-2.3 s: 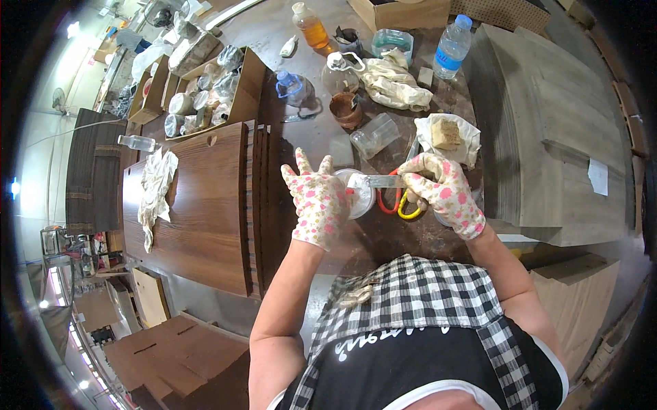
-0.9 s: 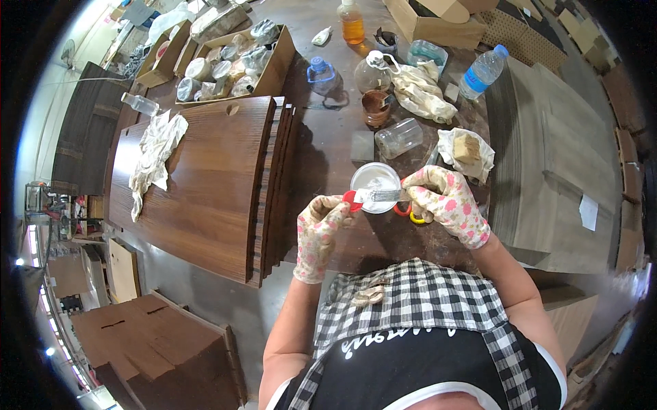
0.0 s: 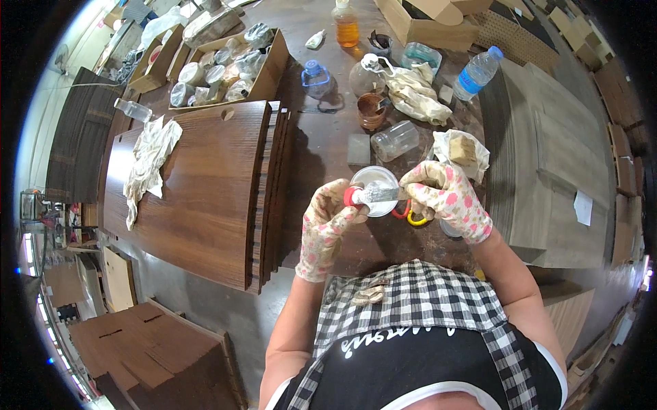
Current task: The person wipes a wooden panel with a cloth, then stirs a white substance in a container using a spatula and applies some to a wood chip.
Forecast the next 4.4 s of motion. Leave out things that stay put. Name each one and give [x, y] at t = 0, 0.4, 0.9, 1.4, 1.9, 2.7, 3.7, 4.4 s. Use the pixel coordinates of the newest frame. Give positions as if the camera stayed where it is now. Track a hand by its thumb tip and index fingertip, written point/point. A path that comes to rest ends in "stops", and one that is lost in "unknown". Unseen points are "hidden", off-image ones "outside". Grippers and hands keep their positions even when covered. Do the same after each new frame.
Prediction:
red bottle cap: [353, 197] [356, 203] [362, 195] [364, 197] [361, 197] [356, 205] [367, 205] [355, 197]
gray metal blade spatula: [384, 195] [385, 194] [388, 189] [398, 189] [394, 189] [385, 183] [395, 190] [401, 197]
left hand: [354, 209]/[349, 183] [355, 212]/[351, 191] [362, 205]/[358, 187] [366, 206]/[358, 187] [361, 205]/[353, 186] [357, 216]/[349, 192] [363, 215]/[363, 190] [351, 206]/[352, 183]
right hand: [413, 188]/[406, 188] [414, 185]/[408, 185] [417, 185]/[413, 182] [429, 182]/[424, 180] [424, 188]/[419, 182] [426, 189]/[420, 177] [433, 193]/[424, 183] [442, 196]/[432, 186]

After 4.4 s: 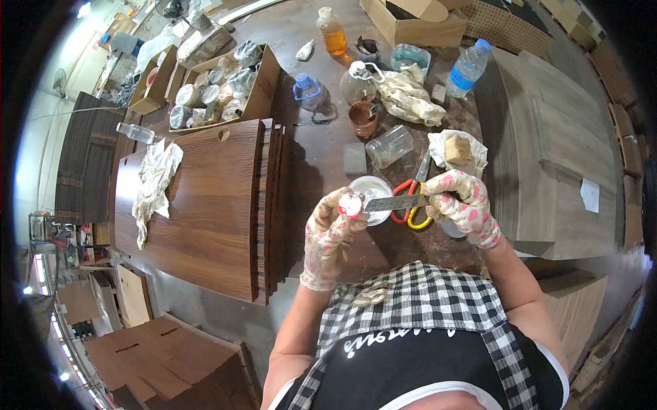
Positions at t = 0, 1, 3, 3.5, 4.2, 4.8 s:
red bottle cap: [350, 206] [361, 211] [328, 203] [330, 196] [325, 187] [326, 190]
gray metal blade spatula: [395, 203] [394, 195] [385, 179] [426, 178] [419, 183] [419, 183]
clear plastic cup: [389, 148] [389, 148] [389, 148] [389, 148] [385, 150] [399, 159]
left hand: [346, 215]/[346, 192] [367, 224]/[347, 188] [330, 210]/[322, 189] [332, 202]/[323, 184] [326, 194]/[317, 173] [326, 197]/[317, 177]
right hand: [436, 199]/[425, 190] [435, 194]/[425, 186] [413, 188]/[408, 183] [444, 189]/[436, 183] [401, 158]/[400, 154] [410, 188]/[405, 175]

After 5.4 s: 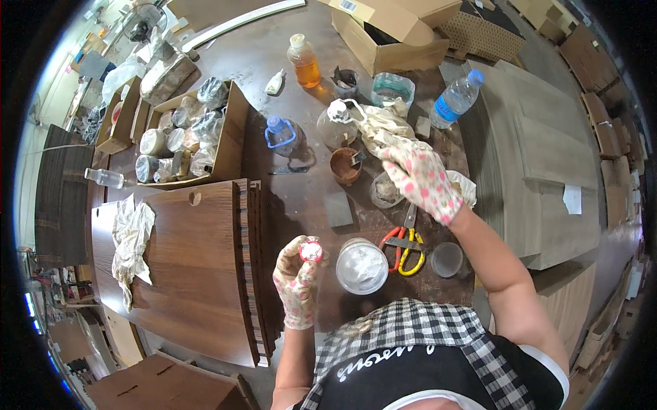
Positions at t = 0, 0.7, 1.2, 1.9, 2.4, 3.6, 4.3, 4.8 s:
red bottle cap: [311, 252] [312, 241] [321, 232] [330, 212] [336, 192] [337, 185] [339, 192] [338, 197]
brown-tipped metal blade spatula: [356, 159] [356, 159] [355, 160] [359, 160] [363, 162] [350, 178] [352, 200] [353, 206]
left hand: [312, 264]/[302, 238] [316, 251]/[305, 227] [323, 239]/[314, 219] [332, 219]/[325, 202] [337, 199]/[329, 184] [341, 190]/[332, 174] [344, 200]/[332, 180] [343, 208]/[330, 186]
right hand: [388, 163]/[385, 153] [356, 160]/[362, 157] [365, 152]/[369, 149] [376, 147]/[375, 151] [381, 148]/[378, 151] [380, 171]/[373, 164] [392, 207]/[381, 203] [398, 220]/[384, 214]

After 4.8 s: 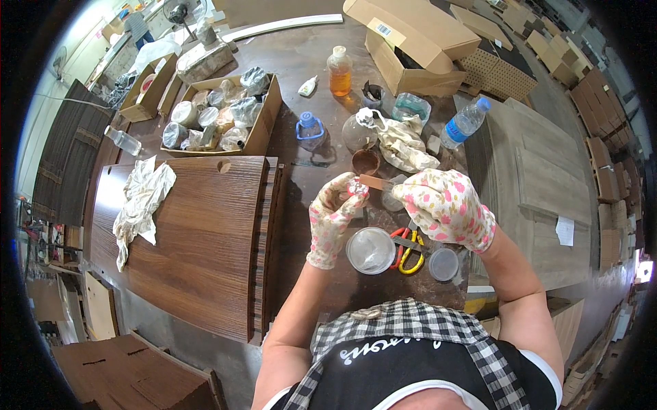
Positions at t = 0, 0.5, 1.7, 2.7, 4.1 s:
brown-tipped metal blade spatula: [379, 183] [379, 186] [386, 159] [376, 169] [378, 162]
left hand: [361, 198]/[351, 178] [362, 198]/[353, 179] [359, 185]/[351, 168] [363, 195]/[357, 180] [359, 181]/[352, 167]
right hand: [412, 205]/[403, 195] [414, 223]/[401, 200] [420, 167]/[414, 154] [384, 161]/[379, 161] [409, 161]/[402, 155]

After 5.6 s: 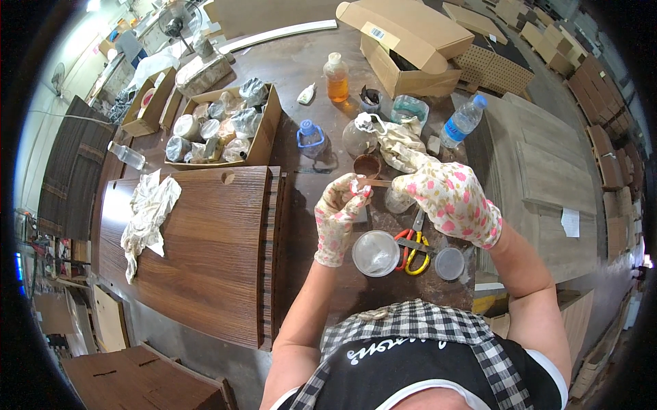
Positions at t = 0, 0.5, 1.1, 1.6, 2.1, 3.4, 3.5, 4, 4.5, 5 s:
red bottle cap: [360, 187] [361, 188] [363, 185] [356, 185] [346, 190] [356, 177] stops
brown-tipped metal blade spatula: [379, 183] [379, 184] [386, 176] [385, 165] [371, 172] [374, 165] [371, 167] [369, 171] [371, 170] [383, 167]
left hand: [362, 197]/[354, 177] [364, 197]/[355, 178] [367, 194]/[357, 176] [359, 193]/[351, 177] [350, 197]/[342, 183] [360, 184]/[352, 170] stops
right hand: [420, 196]/[402, 186] [419, 196]/[405, 189] [417, 174]/[412, 168] [408, 164]/[401, 159] [386, 164]/[381, 164] [401, 161]/[395, 157] [399, 166]/[393, 162] [401, 176]/[390, 170] [409, 180]/[395, 171] [411, 166]/[403, 160]

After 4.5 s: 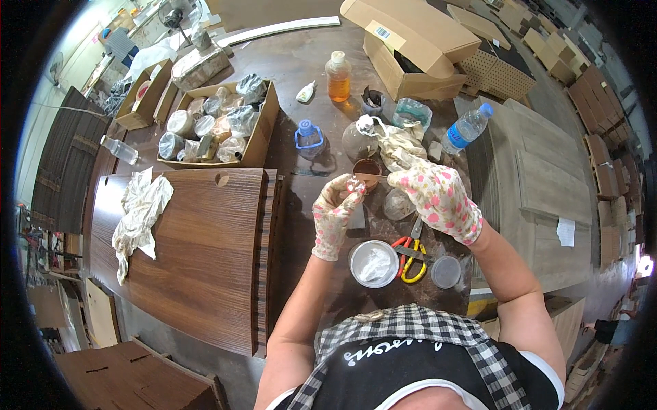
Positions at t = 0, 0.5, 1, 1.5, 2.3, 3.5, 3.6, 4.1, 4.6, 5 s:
red bottle cap: [355, 186] [357, 185] [357, 181] [343, 187] [317, 217] [356, 265] [357, 263] stops
gray metal blade spatula: [413, 253] [413, 253] [413, 253] [413, 253] [406, 249] [375, 273] [379, 270] [377, 264] [376, 259] [380, 265]
brown-tipped metal blade spatula: [373, 178] [384, 174] [386, 165] [372, 167] [376, 183] hidden hidden hidden hidden hidden
left hand: [358, 194]/[350, 177] [360, 193]/[352, 177] [359, 188]/[351, 174] [346, 195]/[339, 180] [319, 221]/[310, 205] [361, 276]/[348, 253] [361, 274]/[348, 251] [362, 274]/[350, 249] [363, 272]/[355, 249] [364, 271]/[357, 249]
right hand: [411, 190]/[398, 181] [413, 174]/[405, 168] [416, 163]/[411, 155] [375, 166]/[374, 160] [417, 256]/[423, 248] [403, 273]/[394, 267] [405, 270]/[398, 265] stops

